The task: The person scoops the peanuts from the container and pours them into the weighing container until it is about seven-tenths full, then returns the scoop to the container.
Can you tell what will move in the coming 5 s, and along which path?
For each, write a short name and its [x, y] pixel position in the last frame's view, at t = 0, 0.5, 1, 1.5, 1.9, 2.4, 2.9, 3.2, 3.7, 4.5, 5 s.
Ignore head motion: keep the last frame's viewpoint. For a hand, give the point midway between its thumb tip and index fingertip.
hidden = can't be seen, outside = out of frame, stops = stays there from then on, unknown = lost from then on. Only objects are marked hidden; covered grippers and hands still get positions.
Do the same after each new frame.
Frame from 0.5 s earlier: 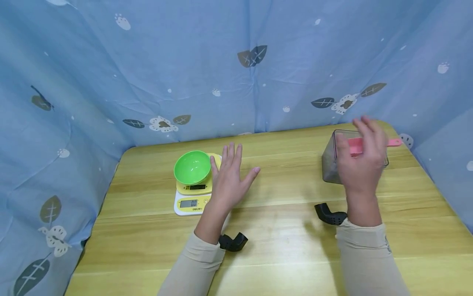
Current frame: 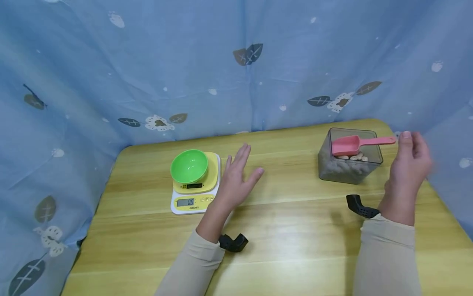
clear gray peanut container: [349, 159] [339, 158] [288, 163] [269, 167] stops
pink plastic scoop: [353, 145] [344, 144] [288, 150] [270, 154] [268, 154] [270, 154] [270, 150] [276, 148] [274, 153] [273, 162] [268, 160]
right hand: [410, 132] [359, 138] [299, 142] [279, 148] [288, 138] [276, 153] [278, 146] [286, 146] [283, 150] [280, 163] [274, 161]

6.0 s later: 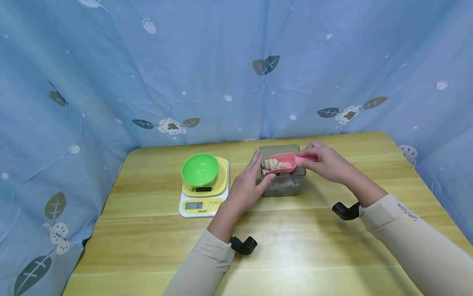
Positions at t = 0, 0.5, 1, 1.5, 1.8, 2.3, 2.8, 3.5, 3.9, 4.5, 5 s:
pink plastic scoop: [286, 161] [288, 153] [262, 148] [228, 156] [217, 160] [213, 165] [212, 163] [232, 154] [269, 147] [291, 155] [288, 155]
scoopful of peanuts: [273, 164] [276, 155] [250, 150] [218, 158] [209, 163] [205, 168] [202, 175] stops
left hand: [266, 162] [244, 157] [192, 164] [187, 171] [190, 172] [191, 172] [190, 173] [187, 170] [211, 169] [250, 165] [265, 162]
right hand: [295, 161] [297, 153] [271, 148] [235, 155] [224, 159] [218, 163] [219, 160] [237, 153] [278, 148] [300, 151] [292, 158]

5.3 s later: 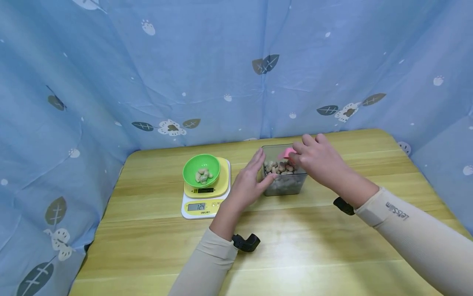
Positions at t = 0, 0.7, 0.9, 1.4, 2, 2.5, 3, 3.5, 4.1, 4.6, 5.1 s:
pink plastic scoop: [290, 155] [283, 163] [284, 164] [284, 166] [284, 164] [286, 162] [290, 160] [294, 157] [292, 154] [281, 149] [257, 147]
scoopful of peanuts: hidden [274, 168] [276, 169] [275, 170] [277, 168] [277, 166] [277, 163] [281, 161] [281, 157] [269, 151] [245, 149]
left hand: [269, 162] [269, 163] [269, 163] [269, 164] [270, 164] [270, 164] [270, 164] [270, 164] [269, 162] [247, 157] [213, 160]
right hand: [295, 157] [290, 163] [291, 165] [290, 168] [289, 164] [291, 159] [298, 157] [304, 154] [302, 152] [289, 147] [265, 144]

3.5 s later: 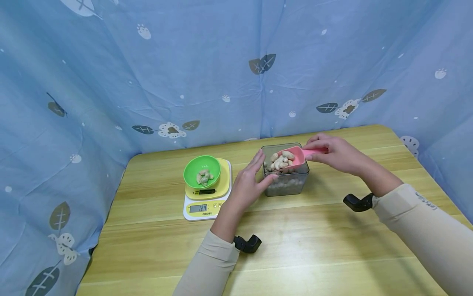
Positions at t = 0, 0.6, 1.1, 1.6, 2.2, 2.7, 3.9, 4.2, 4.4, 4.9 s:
pink plastic scoop: [293, 156] [292, 153] [281, 148] [256, 147] [228, 154] [217, 162] [261, 147] [287, 147] [289, 153] [290, 157]
scoopful of peanuts: [281, 160] [280, 157] [269, 150] [244, 149] [218, 156] [209, 167] hidden hidden hidden hidden
left hand: [269, 164] [268, 162] [247, 158] [213, 161] [186, 174] [189, 176] [202, 168] [234, 163] [253, 163] [267, 162]
right hand: [304, 153] [302, 151] [288, 146] [264, 144] [235, 150] [221, 159] [269, 143] [295, 143] [295, 147] [295, 157]

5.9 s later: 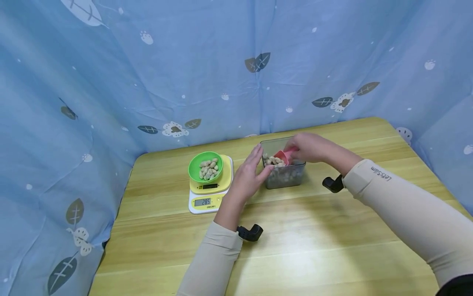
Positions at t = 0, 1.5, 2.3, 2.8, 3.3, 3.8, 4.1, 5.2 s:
pink plastic scoop: [285, 156] [293, 149] [269, 139] [233, 141] [214, 154] [209, 160] [216, 159] [284, 146]
scoopful of peanuts: [276, 161] [283, 154] [259, 143] [224, 144] [208, 159] hidden hidden hidden
left hand: [267, 155] [266, 155] [220, 157] [192, 168] [191, 171] unknown
right hand: [286, 157] [302, 144] [278, 135] [241, 138] [219, 151] [213, 157] [221, 156] [289, 144]

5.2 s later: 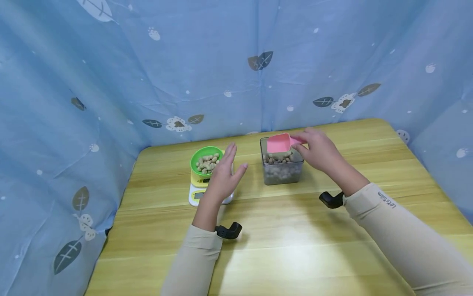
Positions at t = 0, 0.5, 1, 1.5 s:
pink plastic scoop: [283, 143] [278, 152] [275, 154] [273, 155]
left hand: [239, 153] [262, 157] [263, 158] unknown
right hand: [289, 142] [284, 150] [280, 151] [279, 152]

